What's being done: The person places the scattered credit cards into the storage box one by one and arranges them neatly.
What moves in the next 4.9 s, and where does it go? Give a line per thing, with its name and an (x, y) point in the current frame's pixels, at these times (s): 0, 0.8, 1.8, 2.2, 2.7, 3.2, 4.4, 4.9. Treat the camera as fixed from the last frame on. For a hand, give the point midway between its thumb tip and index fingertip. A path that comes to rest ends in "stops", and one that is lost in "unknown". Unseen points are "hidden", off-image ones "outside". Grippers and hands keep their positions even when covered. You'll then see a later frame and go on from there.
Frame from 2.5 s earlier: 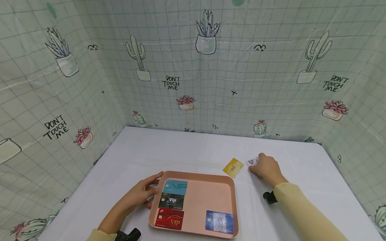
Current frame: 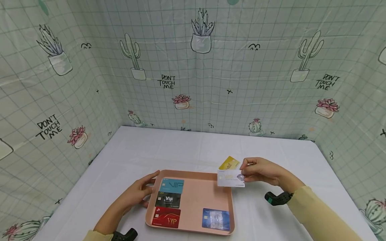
white and lilac credit card: (230, 178) (214, 190) (214, 198) (211, 201) (210, 201) (215, 201) stops
right hand: (242, 171) (225, 181) (225, 188) (216, 194) (215, 201) (222, 166) (233, 166) (232, 166)

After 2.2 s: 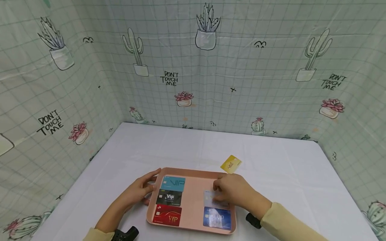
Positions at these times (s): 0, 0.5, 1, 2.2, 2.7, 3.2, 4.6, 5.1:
yellow credit card: (231, 164) (231, 164) (231, 164) (232, 164) (231, 165) (229, 162) (218, 174) (217, 178)
right hand: (217, 193) (217, 200) (224, 165) (235, 166) (234, 165) (232, 162) (226, 167) (225, 171)

